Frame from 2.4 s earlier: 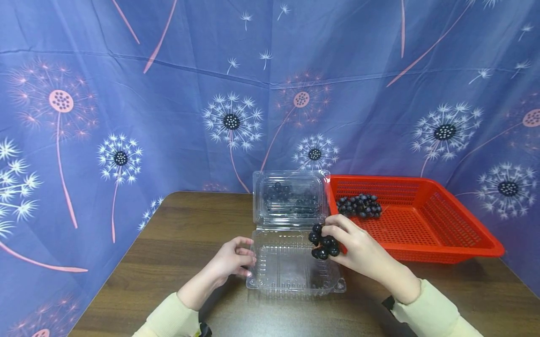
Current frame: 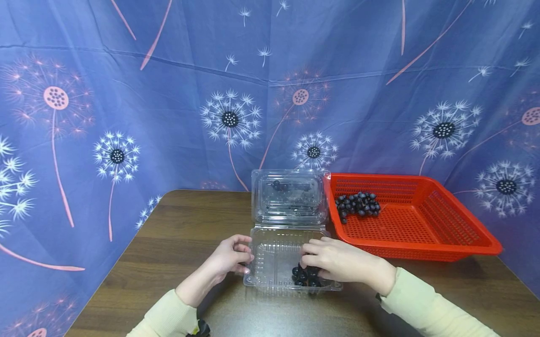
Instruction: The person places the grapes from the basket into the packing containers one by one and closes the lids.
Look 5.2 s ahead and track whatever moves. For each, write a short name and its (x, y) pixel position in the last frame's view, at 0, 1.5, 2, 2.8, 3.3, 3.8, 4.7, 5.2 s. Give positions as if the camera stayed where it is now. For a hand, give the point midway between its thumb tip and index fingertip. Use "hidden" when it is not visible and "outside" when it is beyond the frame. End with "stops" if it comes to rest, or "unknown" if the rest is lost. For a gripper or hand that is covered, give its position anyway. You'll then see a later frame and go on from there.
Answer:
right hand: (317, 274) (337, 239) (345, 220) (355, 196) (359, 196) (361, 198) (360, 208) (359, 210)

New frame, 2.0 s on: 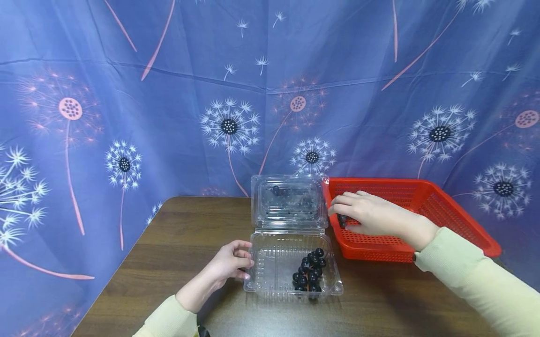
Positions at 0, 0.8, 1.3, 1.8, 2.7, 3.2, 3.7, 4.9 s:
large blue-black grape bunch: (343, 219) (343, 219) (343, 219) (343, 219) (353, 211) stops
right hand: (344, 224) (354, 200) (358, 200) (360, 201) (359, 211) (358, 214) (358, 214) (363, 211)

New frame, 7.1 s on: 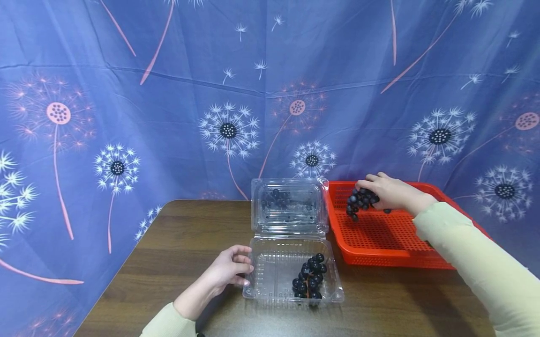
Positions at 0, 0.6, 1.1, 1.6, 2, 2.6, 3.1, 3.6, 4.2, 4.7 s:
large blue-black grape bunch: (364, 199) (363, 194) (362, 191) (362, 188) (353, 189) (342, 193) (332, 198) (321, 206) (309, 218) (302, 226)
right hand: (373, 200) (372, 194) (372, 191) (371, 187) (362, 189) (350, 191) (342, 195) (332, 203) (321, 217) (314, 227)

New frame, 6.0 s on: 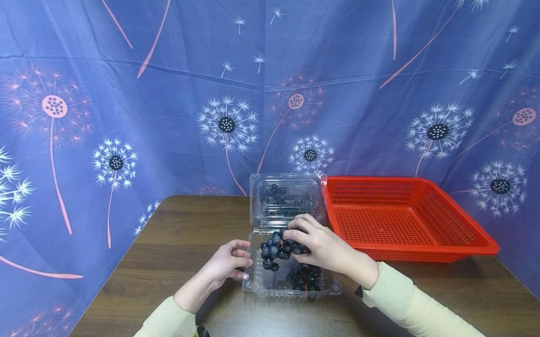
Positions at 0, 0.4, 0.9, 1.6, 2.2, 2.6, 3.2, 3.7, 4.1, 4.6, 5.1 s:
large blue-black grape bunch: (282, 248) (279, 254) (276, 260) (274, 263) (273, 265) (269, 265) (270, 265) (273, 258) stops
right hand: (293, 248) (289, 256) (285, 263) (283, 263) (282, 265) (279, 266) (279, 268) (281, 266) (287, 262) (299, 259) (315, 261)

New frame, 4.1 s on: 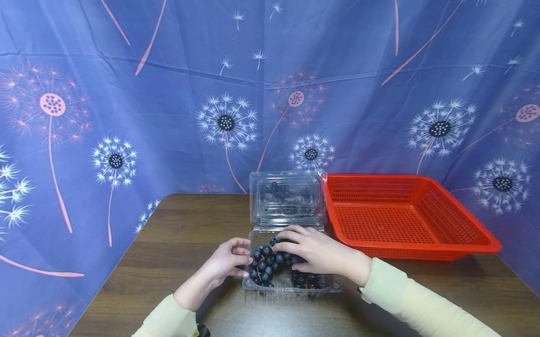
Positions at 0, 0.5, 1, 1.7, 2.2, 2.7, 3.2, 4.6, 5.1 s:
right hand: (287, 261) (300, 258) (315, 260) (326, 268) (333, 271) (339, 274) (342, 272) stops

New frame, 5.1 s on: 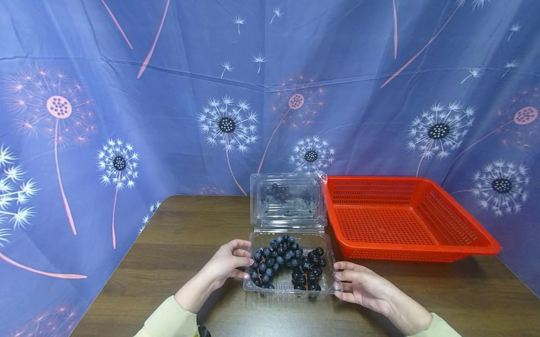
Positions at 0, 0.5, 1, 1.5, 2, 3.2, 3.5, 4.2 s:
left hand: (256, 255) (255, 252) (249, 230) (249, 212) (252, 195) (253, 178) (256, 176) (258, 177)

